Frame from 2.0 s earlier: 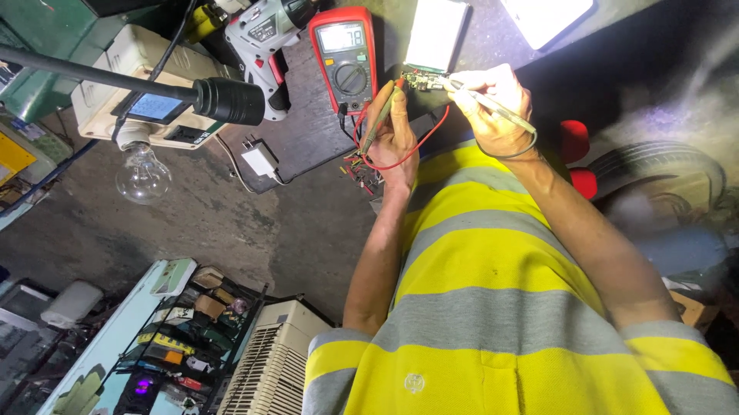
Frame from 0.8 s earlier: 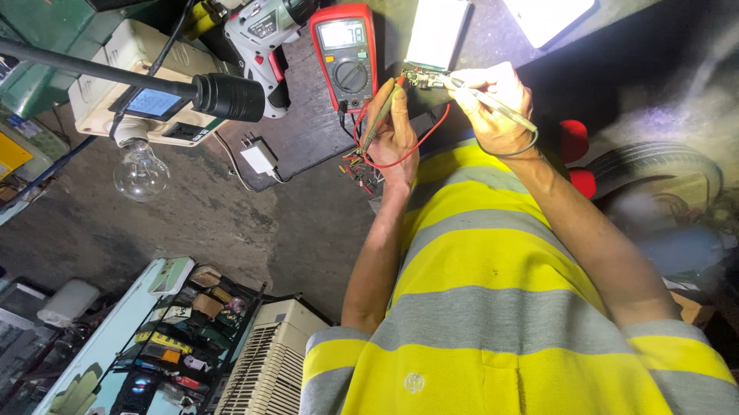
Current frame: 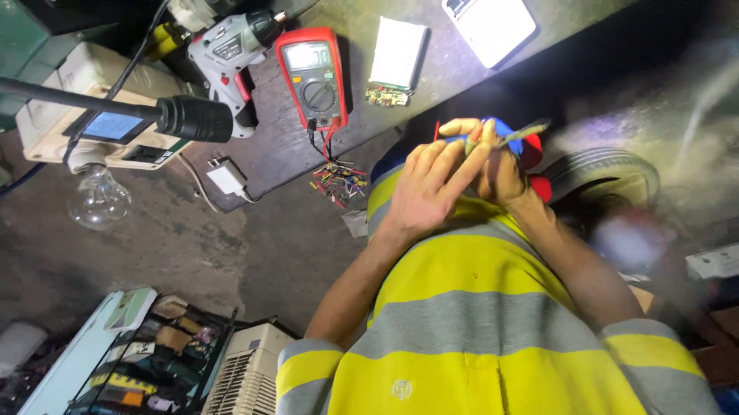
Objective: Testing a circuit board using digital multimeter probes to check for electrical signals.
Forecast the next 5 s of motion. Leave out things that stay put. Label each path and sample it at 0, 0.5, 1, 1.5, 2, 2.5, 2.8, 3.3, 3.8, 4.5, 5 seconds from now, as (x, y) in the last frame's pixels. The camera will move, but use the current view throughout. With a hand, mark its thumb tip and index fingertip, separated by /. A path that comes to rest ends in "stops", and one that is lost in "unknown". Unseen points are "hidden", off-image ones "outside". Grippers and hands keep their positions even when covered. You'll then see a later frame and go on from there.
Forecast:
red digital multimeter: (313, 78) (307, 81) (516, 122) (576, 37) outside outside outside outside outside outside outside
red test probe: (475, 141) (551, 137) outside (716, 31) outside outside outside outside stops
black test probe: (508, 136) (555, 147) (727, 39) (721, 14) outside outside outside outside stops
left hand: (464, 176)/(487, 150) (350, 104)/(277, 81) (545, 168)/(508, 114) (658, 32)/(596, 36) outside/(560, 6) outside outside (533, 63)/(513, 45) outside (21, 116)/outside unknown
right hand: (454, 134)/(446, 133) (529, 131)/(531, 104) outside (684, 37)/(717, 1) outside outside outside outside (560, 1)/outside outside (456, 57)/(416, 41)

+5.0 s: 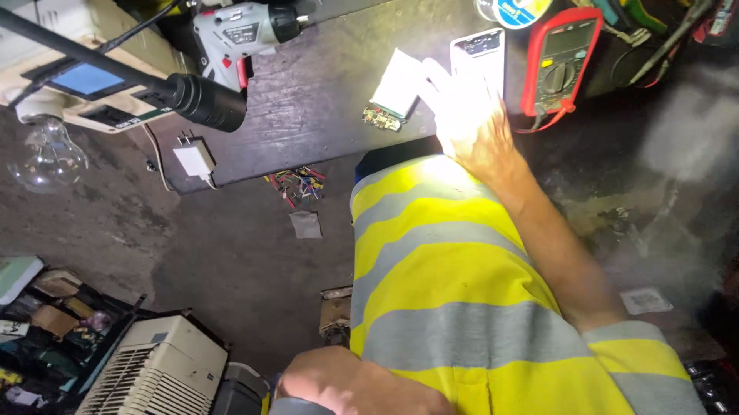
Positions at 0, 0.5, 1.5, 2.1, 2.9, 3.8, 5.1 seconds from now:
silver battery with circuit board: (395, 90) (388, 102) (438, 144) (432, 193) (428, 195) (429, 189) (403, 180)
right hand: (449, 103)/(419, 81) (385, 91)/(384, 86) (428, 169)/(459, 143) (445, 170)/(443, 153) (443, 172)/(440, 161) (437, 171)/(434, 169) (434, 163)/(437, 150)

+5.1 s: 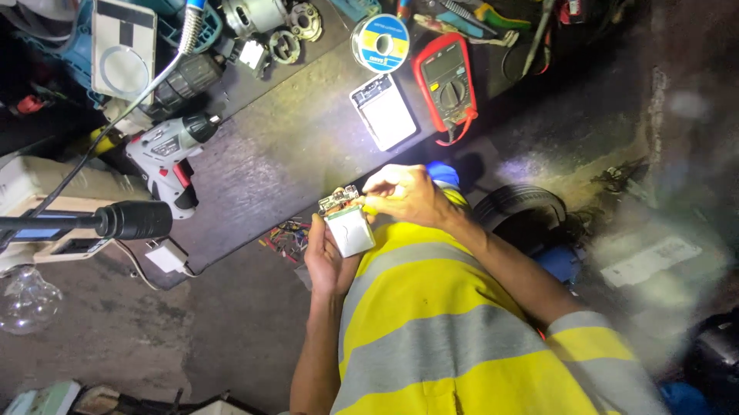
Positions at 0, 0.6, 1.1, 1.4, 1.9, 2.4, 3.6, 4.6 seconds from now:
silver battery with circuit board: (348, 222) (356, 216) (347, 218) (353, 220) (361, 209) (361, 202) (323, 205) (362, 208)
solder spool with blue and yellow label: (381, 44) (381, 44) (381, 44) (381, 44) (381, 44) (381, 44) (290, 95) (279, 106)
left hand: (313, 218)/(345, 201) (341, 215)/(346, 188) (338, 211)/(342, 198) (343, 212)/(347, 206) (356, 206)/(353, 194) (356, 198)/(356, 194) (318, 204)/(313, 193) (347, 200)/(352, 193)
right hand: (365, 201)/(365, 189) (488, 47)/(482, 38) (486, 2)/outside outside (507, 7)/outside (463, 33)/(459, 30) (293, 118)/(288, 85) (524, 35)/(524, 26)

